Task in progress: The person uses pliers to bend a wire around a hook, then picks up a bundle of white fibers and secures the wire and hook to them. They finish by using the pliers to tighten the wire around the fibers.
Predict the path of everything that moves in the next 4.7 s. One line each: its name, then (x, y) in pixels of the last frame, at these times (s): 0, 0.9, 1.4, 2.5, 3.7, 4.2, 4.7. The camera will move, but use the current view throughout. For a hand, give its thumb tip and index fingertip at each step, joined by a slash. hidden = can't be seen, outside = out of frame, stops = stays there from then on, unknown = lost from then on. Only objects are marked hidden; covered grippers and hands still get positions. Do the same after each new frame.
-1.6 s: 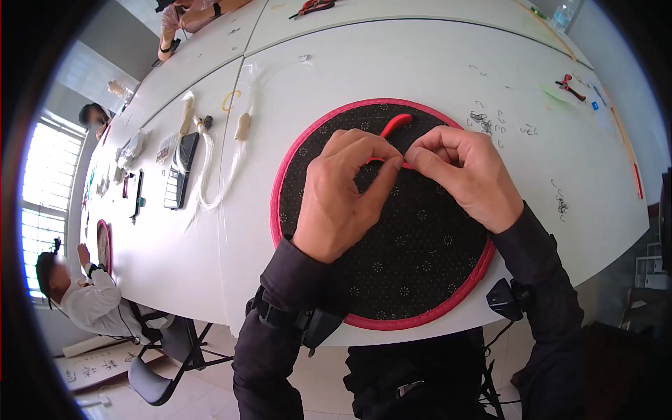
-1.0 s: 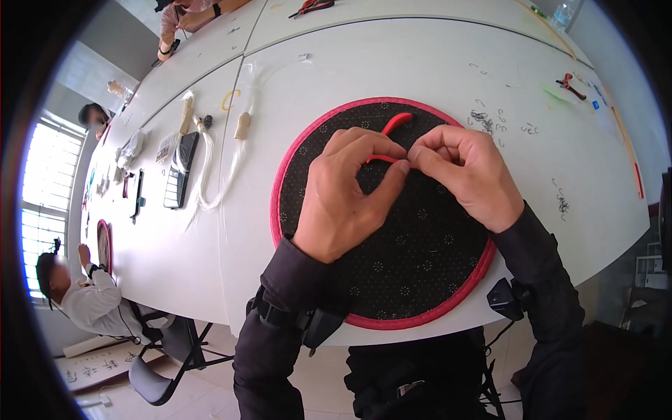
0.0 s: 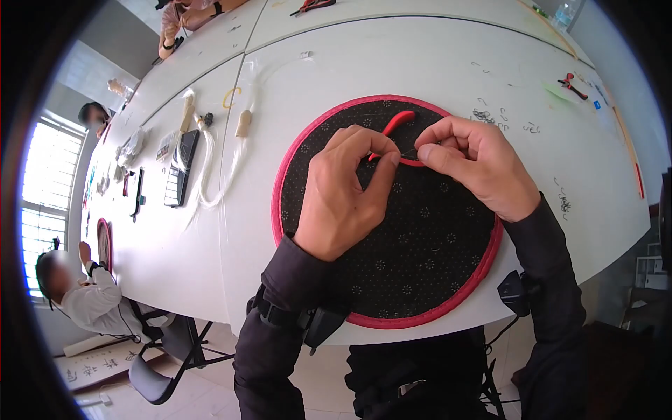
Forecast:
right hand: (425, 150)/(423, 152) (422, 146)/(417, 155) (430, 130)/(424, 139) (421, 153)/(422, 165) stops

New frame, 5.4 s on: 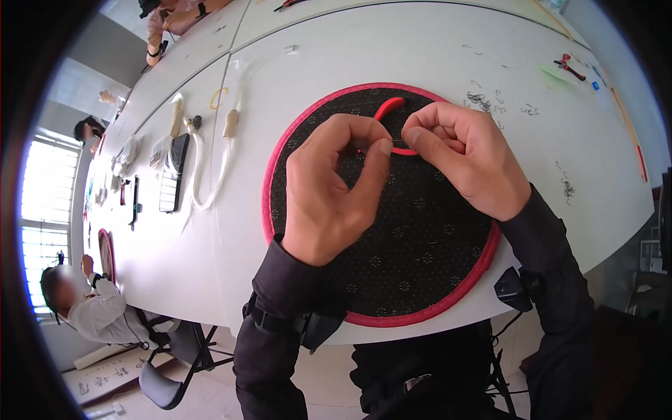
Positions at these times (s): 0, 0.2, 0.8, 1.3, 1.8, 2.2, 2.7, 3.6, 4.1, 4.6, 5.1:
left hand: (382, 149)/(378, 142) (371, 141)/(366, 136) (371, 139)/(369, 134) (371, 140)/(367, 134) (380, 144)/(374, 137) (392, 153)/(385, 144) (392, 154)/(386, 145) (395, 156)/(393, 142) (387, 152)/(383, 144) (382, 147)/(378, 141) (379, 146)/(376, 138)
right hand: (411, 133)/(411, 142) (404, 145)/(407, 153) (412, 132)/(416, 135) (409, 139)/(412, 146) (419, 132)/(419, 140) (420, 133)/(422, 148) (415, 140)/(419, 152) (412, 143)/(411, 157) (412, 136)/(411, 150) (412, 139)/(411, 141) (408, 150)/(407, 150)

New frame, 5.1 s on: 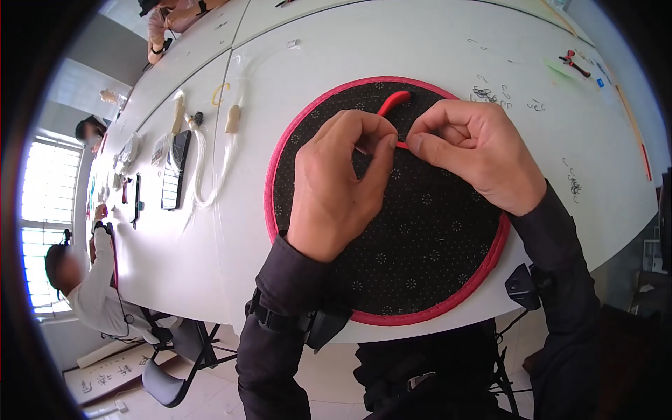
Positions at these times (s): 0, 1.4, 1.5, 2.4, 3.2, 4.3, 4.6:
thin wire: (402, 138) (392, 130) (394, 129) (412, 138) (398, 131) (406, 129) (399, 123)
left hand: (386, 140)/(382, 132) (379, 130)/(374, 124) (381, 130)/(376, 125) (397, 150)/(395, 138) (381, 137)/(378, 130) (387, 142)/(382, 132) (378, 134)/(373, 125)
right hand: (416, 144)/(414, 144) (411, 145)/(414, 145) (412, 142)/(415, 142) (418, 124)/(414, 130) (416, 144)/(415, 139) (422, 118)/(423, 126) (415, 134)/(420, 139)

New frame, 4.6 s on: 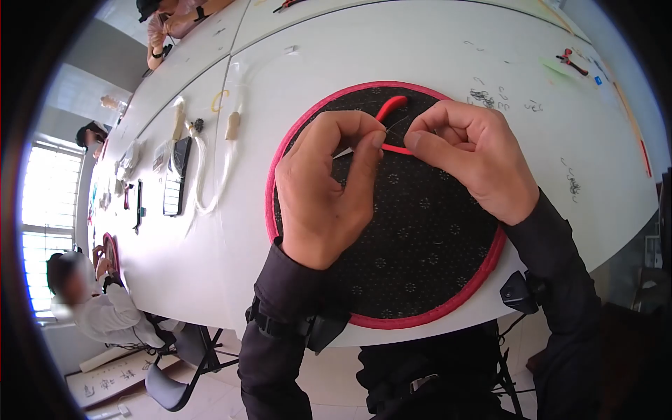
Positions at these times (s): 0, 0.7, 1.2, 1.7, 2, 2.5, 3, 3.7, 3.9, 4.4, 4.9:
thin wire: (395, 129) (386, 134) (389, 134) (404, 145) (409, 138) (405, 141) (406, 138) (394, 138) (389, 139) (411, 150) (403, 145)
left hand: (374, 140)/(370, 131) (368, 133)/(361, 128) (373, 138)/(369, 131) (388, 153)/(385, 147) (390, 150)/(388, 144) (388, 150)/(385, 142) (389, 150)/(389, 145) (375, 143)/(371, 137) (372, 142)/(370, 133) (395, 163)/(398, 159) (388, 156)/(381, 144)
right hand: (411, 140)/(416, 144) (407, 162)/(414, 160) (408, 162)/(409, 159) (424, 139)/(421, 136) (429, 124)/(429, 128) (415, 131)/(413, 136) (418, 122)/(414, 126) (408, 149)/(410, 151) (406, 157)/(410, 155) (413, 135)/(409, 136) (410, 147)/(414, 154)

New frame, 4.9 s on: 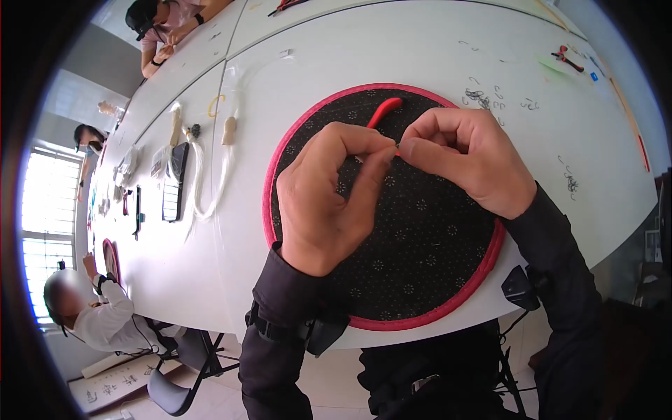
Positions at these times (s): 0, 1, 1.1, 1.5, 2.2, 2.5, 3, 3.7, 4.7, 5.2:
left hand: (383, 158)/(375, 146) (391, 168)/(386, 159) (386, 162)/(381, 153) (372, 150)/(370, 144) (389, 167)/(384, 158) (376, 153)/(371, 145) (391, 167)/(386, 162) (379, 153)/(374, 148) (380, 150)/(375, 140) (390, 159)/(385, 148)

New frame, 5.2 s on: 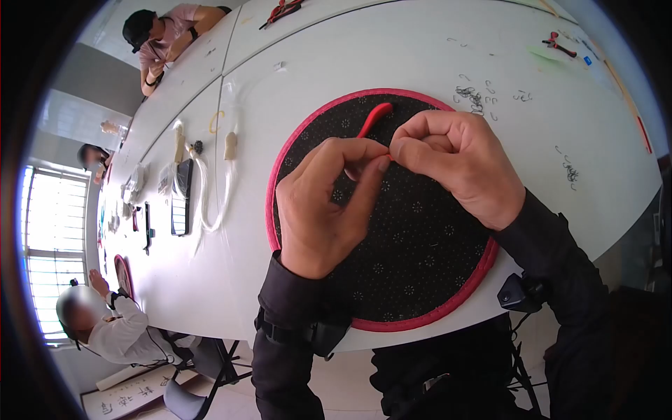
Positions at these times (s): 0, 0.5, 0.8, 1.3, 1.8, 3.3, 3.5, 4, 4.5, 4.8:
thin wire: (390, 154) (382, 151) (376, 147) (367, 140) (366, 146) (389, 158) (393, 159) (385, 156) (392, 160) (392, 159)
left hand: (379, 165)/(373, 155) (370, 160)/(365, 153) (366, 153)/(363, 147) (352, 143)/(347, 142) (352, 147)/(346, 146) (378, 168)/(374, 164) (385, 172)/(382, 167) (369, 162)/(364, 158) (381, 172)/(378, 166) (380, 171)/(375, 166)
right hand: (398, 148)/(399, 161) (394, 148)/(392, 162) (390, 148)/(385, 157) (386, 149)/(387, 159) (386, 164)/(389, 167) (397, 151)/(402, 149) (399, 144)/(402, 146) (395, 162)/(400, 166) (400, 150)/(405, 151) (396, 148)/(403, 155)

